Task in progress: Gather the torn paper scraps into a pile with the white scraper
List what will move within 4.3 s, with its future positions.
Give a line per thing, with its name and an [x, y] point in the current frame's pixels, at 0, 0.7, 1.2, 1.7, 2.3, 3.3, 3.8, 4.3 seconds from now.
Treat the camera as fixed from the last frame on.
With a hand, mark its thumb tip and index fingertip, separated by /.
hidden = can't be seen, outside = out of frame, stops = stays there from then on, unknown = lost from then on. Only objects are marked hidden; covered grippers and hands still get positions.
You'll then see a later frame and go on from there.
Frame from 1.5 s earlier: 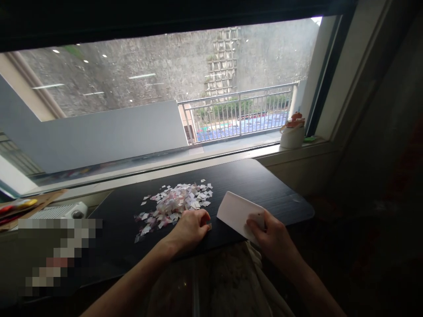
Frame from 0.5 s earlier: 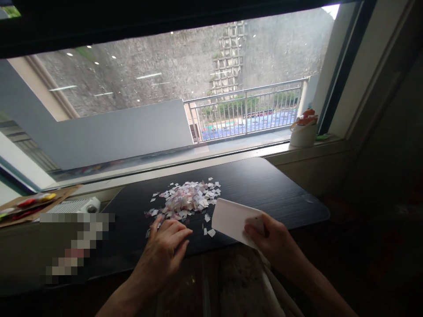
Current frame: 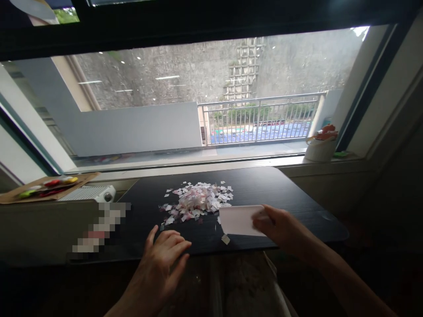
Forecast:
white plastic scraper: [242, 220] [243, 215] [247, 223] [243, 210] [251, 209] [255, 211] [254, 213] [252, 216]
left hand: [183, 254]/[191, 247] [178, 259]/[186, 249] [177, 262]/[184, 251] [194, 248]/[203, 241] [211, 234]/[217, 229] [218, 235]/[220, 237] [219, 235]/[226, 228] [215, 235]/[221, 232]
right hand: [253, 220]/[256, 224] [252, 216]/[256, 218] [254, 222]/[251, 220] [252, 212]/[254, 211] [258, 211]/[259, 212] [264, 214]/[263, 213] [262, 214]/[262, 214] [260, 216]/[262, 218]

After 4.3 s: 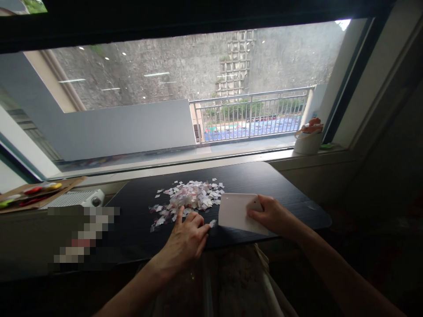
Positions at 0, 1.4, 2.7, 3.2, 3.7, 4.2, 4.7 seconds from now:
white plastic scraper: [241, 212] [242, 209] [242, 212] [248, 206] stops
small paper scrap: [213, 224] [207, 226] [201, 237] [201, 234] [203, 218] stops
left hand: [206, 234]/[212, 230] [201, 228]/[200, 232] [197, 237]/[198, 241] [196, 234]/[198, 237] [199, 219]/[201, 222] [202, 220]/[207, 217] [204, 220]/[205, 222]
right hand: [249, 212]/[251, 213] [250, 210]/[253, 211] [251, 213]/[251, 213] [256, 202]/[260, 192] [206, 219]/[203, 217] [209, 221]/[205, 222] [207, 221]/[205, 223]

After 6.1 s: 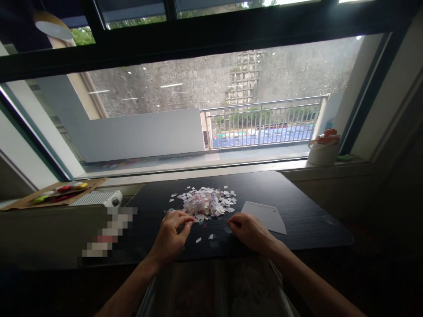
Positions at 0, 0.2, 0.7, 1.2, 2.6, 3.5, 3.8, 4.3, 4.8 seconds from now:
white plastic scraper: [264, 217] [264, 217] [268, 233] [266, 235] [260, 244] [229, 254] [234, 245] [229, 244] [229, 245]
left hand: [190, 222]/[195, 221] [173, 222]/[178, 217] [165, 227]/[167, 221] [168, 227]/[170, 224] stops
right hand: [231, 223]/[226, 229] [248, 221]/[246, 211] [283, 247]/[278, 232] [277, 226]/[274, 220] [268, 236]/[269, 233] [239, 240]/[238, 240] [244, 231]/[243, 229] [236, 230]/[235, 229] [236, 232]/[235, 230]

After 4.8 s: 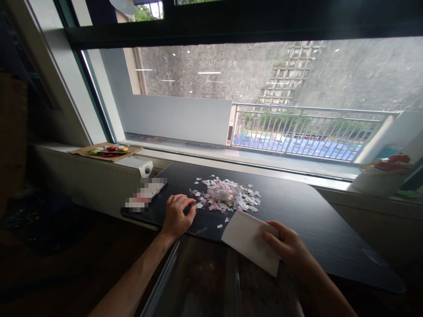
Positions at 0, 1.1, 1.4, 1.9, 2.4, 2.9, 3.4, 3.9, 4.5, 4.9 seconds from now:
white plastic scraper: [251, 240] [248, 233] [249, 222] [256, 229] [279, 235] [267, 238] [253, 232] [247, 229] [242, 234] [248, 229]
right hand: [261, 231]/[257, 229] [262, 241]/[254, 233] [261, 225]/[255, 221] [264, 228]/[259, 224] [292, 232]/[289, 229] [282, 233]/[278, 225] [268, 226]/[263, 220] [256, 222]/[253, 216] [252, 227]/[249, 220] [257, 223]/[254, 215]

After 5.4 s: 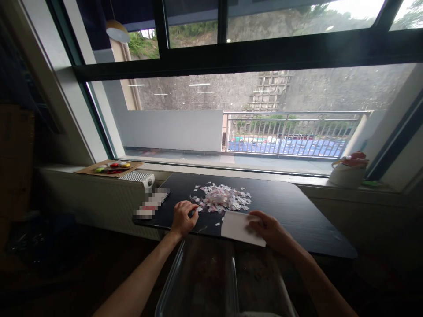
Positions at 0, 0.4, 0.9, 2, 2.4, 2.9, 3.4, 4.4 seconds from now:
white plastic scraper: [243, 227] [241, 215] [244, 217] [254, 219] [260, 223] [266, 226] [252, 203] [255, 219]
left hand: [195, 211]/[198, 208] [206, 221]/[211, 220] [194, 217]/[198, 215] stops
right hand: [249, 222]/[245, 217] [248, 210]/[244, 206] [250, 213]/[245, 208] [258, 212]/[255, 208] [264, 217]/[261, 212] [269, 219]/[266, 215] [258, 202]/[256, 199] [262, 218]/[261, 216]

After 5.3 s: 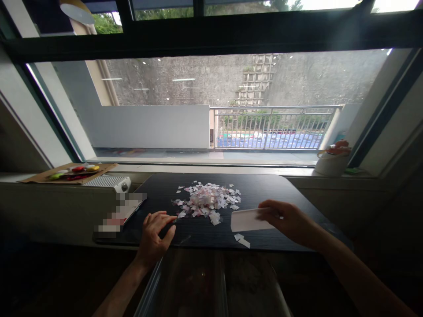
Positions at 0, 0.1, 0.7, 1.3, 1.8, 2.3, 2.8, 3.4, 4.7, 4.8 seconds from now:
white plastic scraper: [252, 220] [252, 219] [262, 224] [264, 228] [266, 229] [264, 231] [231, 221] [239, 228] [256, 233] [253, 236]
left hand: [172, 227]/[177, 221] [173, 231]/[177, 224] [175, 251]/[180, 242] [173, 251]/[180, 242] [172, 252]/[180, 242] [172, 252]/[180, 241] [169, 254]/[175, 244] [170, 257]/[177, 246] stops
right hand: [260, 215]/[258, 214] [259, 215]/[257, 212] [267, 218]/[263, 213] [270, 221]/[265, 217] [272, 222]/[267, 218] [270, 223]/[266, 219] [239, 218]/[235, 215] [244, 223]/[241, 219] [258, 224]/[255, 218] [259, 223]/[255, 218]

